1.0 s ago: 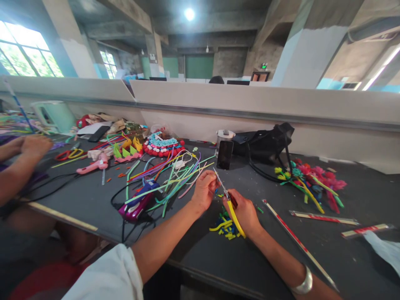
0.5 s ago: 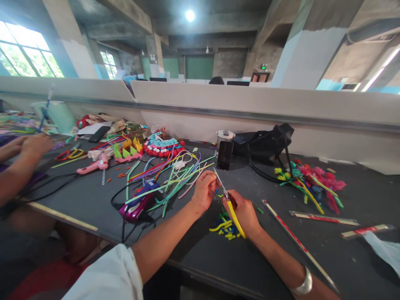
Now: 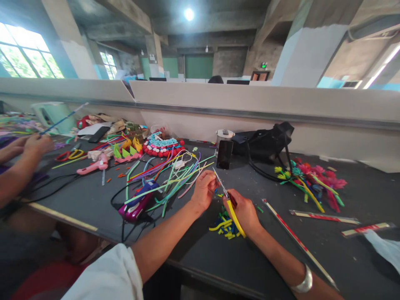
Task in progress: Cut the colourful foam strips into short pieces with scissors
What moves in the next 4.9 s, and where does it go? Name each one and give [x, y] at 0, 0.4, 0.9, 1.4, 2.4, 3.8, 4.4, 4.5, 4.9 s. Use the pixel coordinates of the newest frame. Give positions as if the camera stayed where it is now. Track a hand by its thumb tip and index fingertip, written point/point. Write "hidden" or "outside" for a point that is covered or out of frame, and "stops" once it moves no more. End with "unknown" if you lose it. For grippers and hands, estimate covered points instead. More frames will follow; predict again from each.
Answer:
scissors with yellow and red handles: [229, 202] [236, 194] [244, 191] stops
left hand: [216, 176]/[213, 179] [217, 176]/[215, 179] [217, 181]/[217, 182] [221, 195]/[222, 197] [211, 178]/[211, 176] [214, 193]/[217, 191] [220, 177]/[220, 174] [226, 181]/[223, 176] [227, 198]/[225, 194]
right hand: [226, 199]/[224, 198] [231, 192]/[231, 193] [238, 187]/[237, 186] [238, 187]/[238, 185] [237, 188]/[236, 187] [240, 187]/[239, 185] stops

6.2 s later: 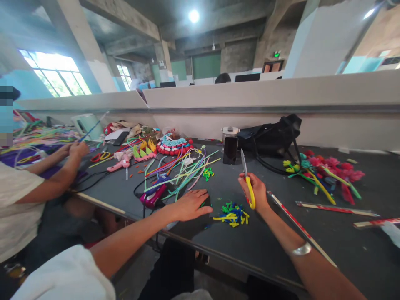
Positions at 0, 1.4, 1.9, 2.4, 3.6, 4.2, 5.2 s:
left hand: [211, 209]/[212, 196] [204, 179]/[206, 175] [198, 180]/[203, 178] [200, 184]/[201, 183] [213, 203]/[221, 204] [204, 210]/[205, 213] [236, 182]/[237, 178]

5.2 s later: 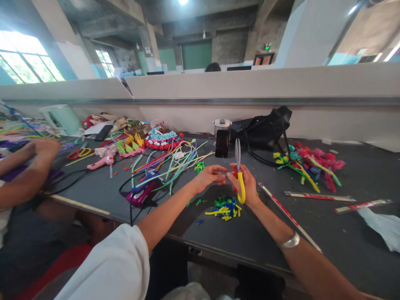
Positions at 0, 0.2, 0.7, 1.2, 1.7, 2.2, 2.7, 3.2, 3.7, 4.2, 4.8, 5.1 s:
scissors with yellow and red handles: [239, 174] [239, 174] [243, 173] [241, 174] [244, 174] [242, 175] [233, 179] [236, 178] [235, 177] [239, 175] [238, 176] [237, 177]
left hand: [228, 177]/[229, 172] [228, 179]/[228, 173] [223, 172]/[225, 171] [221, 174]/[220, 175] [206, 176]/[206, 178] [200, 199]/[201, 200] [218, 186]/[218, 187] [218, 192]/[221, 189] [218, 186]/[218, 187] [209, 178]/[208, 180] [186, 204]/[189, 203] [194, 199]/[195, 200]
right hand: [229, 176]/[232, 166] [228, 175]/[230, 168] [232, 171]/[237, 165] [230, 172]/[235, 166] [233, 171]/[237, 166] [231, 174]/[234, 167] [222, 183]/[222, 175] [225, 179]/[226, 171] [224, 181]/[226, 171] [228, 176]/[230, 169] [227, 177]/[229, 169] [226, 178]/[228, 170]

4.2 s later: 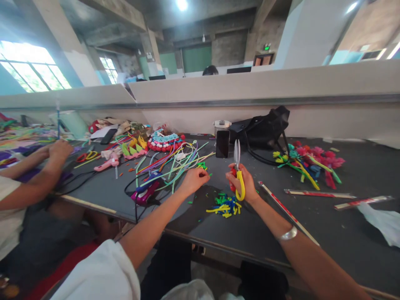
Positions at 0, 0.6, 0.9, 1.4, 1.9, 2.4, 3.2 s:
scissors with yellow and red handles: [238, 173] [237, 174] [236, 175] [237, 174] [238, 174] [239, 178] [273, 191]
left hand: [209, 177]/[208, 179] [188, 202]/[190, 202] [195, 197]/[196, 198] [202, 180]/[199, 180] [220, 192]/[222, 188] [192, 197]/[200, 190] [193, 196]/[198, 190]
right hand: [228, 174]/[230, 168] [226, 176]/[228, 168] [225, 177]/[227, 169] [226, 177]/[228, 169] [228, 174]/[230, 168] [230, 174]/[232, 170] [260, 189]/[265, 181]

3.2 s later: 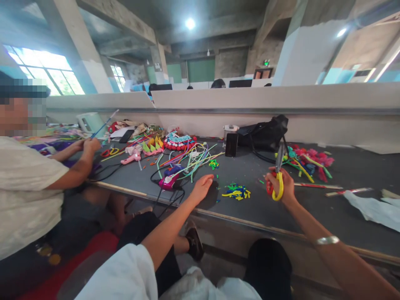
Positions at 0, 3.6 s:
scissors with yellow and red handles: [276, 175] [249, 171]
left hand: [212, 180]/[215, 177] [168, 169]/[167, 164]
right hand: [266, 173]/[270, 169] [245, 180]/[248, 175]

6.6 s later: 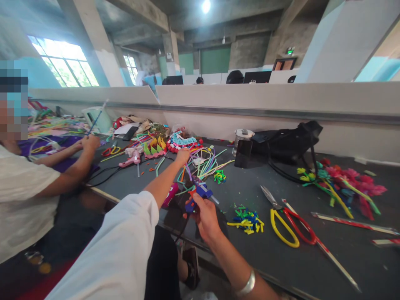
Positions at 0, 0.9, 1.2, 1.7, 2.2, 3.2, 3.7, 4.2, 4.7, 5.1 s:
blue glue gun: [200, 194] [203, 194] [203, 194] [201, 194] [202, 197] [204, 198] [201, 201] [201, 201] [181, 205] [171, 188]
left hand: [195, 150]/[195, 155] [194, 167]/[190, 161] [196, 177]/[192, 183] [190, 172]/[188, 177] [185, 159]/[185, 161] [182, 168]/[181, 171] [190, 175]/[193, 178] [188, 181]/[193, 186] [181, 212]/[178, 211] [170, 191]/[167, 190]
right hand: [196, 193]/[191, 198] [197, 195]/[194, 196] [196, 195]/[193, 197] [195, 196]/[192, 197] [196, 197]/[194, 199] [199, 201]/[196, 200] [194, 206]/[193, 204] [194, 206]/[193, 201] [169, 234]/[169, 219] [173, 242]/[173, 228]

